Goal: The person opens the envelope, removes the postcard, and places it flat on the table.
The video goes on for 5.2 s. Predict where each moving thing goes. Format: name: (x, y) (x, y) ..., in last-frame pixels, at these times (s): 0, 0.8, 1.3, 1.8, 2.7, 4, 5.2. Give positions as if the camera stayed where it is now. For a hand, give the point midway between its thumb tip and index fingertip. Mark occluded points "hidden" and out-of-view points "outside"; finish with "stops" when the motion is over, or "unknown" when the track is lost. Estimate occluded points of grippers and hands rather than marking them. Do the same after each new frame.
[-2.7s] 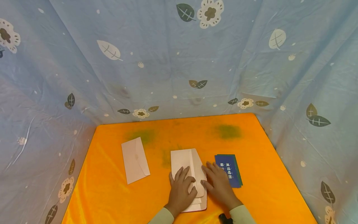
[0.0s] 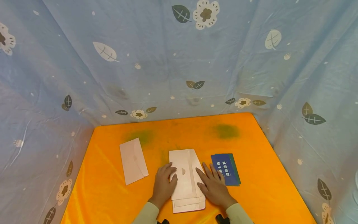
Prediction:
pale pink envelope: (134, 161) (134, 161) (134, 161) (134, 160) (134, 160) (140, 159) (147, 157)
left hand: (177, 174) (155, 164) (142, 164) (134, 164) (134, 167) (127, 157) (138, 161)

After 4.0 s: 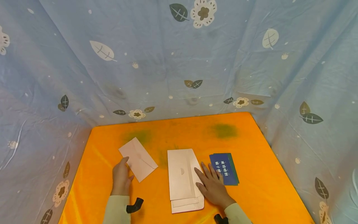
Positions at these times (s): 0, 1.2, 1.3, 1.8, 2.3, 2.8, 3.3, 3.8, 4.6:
pale pink envelope: (138, 159) (145, 158) (145, 158) (144, 156) (144, 155) (155, 158) (166, 165) (176, 172) (180, 175)
left hand: (125, 158) (136, 161) (136, 161) (136, 161) (135, 160) (145, 161) (155, 165) (165, 171) (169, 173)

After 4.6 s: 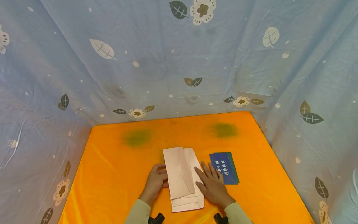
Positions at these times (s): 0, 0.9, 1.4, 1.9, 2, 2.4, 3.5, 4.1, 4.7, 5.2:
left hand: (168, 171) (170, 172) (169, 168) (180, 174) (180, 176) stops

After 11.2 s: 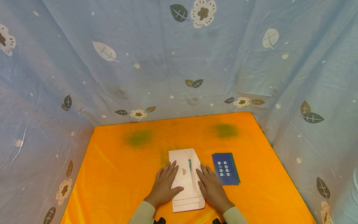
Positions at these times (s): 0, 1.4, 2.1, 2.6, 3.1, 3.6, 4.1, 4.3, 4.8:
left hand: (181, 177) (190, 177) (194, 182) (194, 187) stops

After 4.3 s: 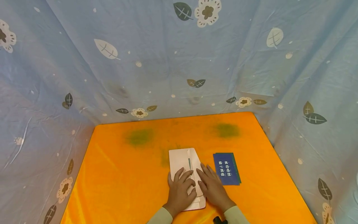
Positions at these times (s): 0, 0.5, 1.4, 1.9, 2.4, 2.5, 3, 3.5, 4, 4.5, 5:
right hand: (199, 177) (200, 175) (200, 167) (200, 169) (199, 167) (198, 167) (197, 168) (194, 168) (191, 168) (192, 167) (195, 166)

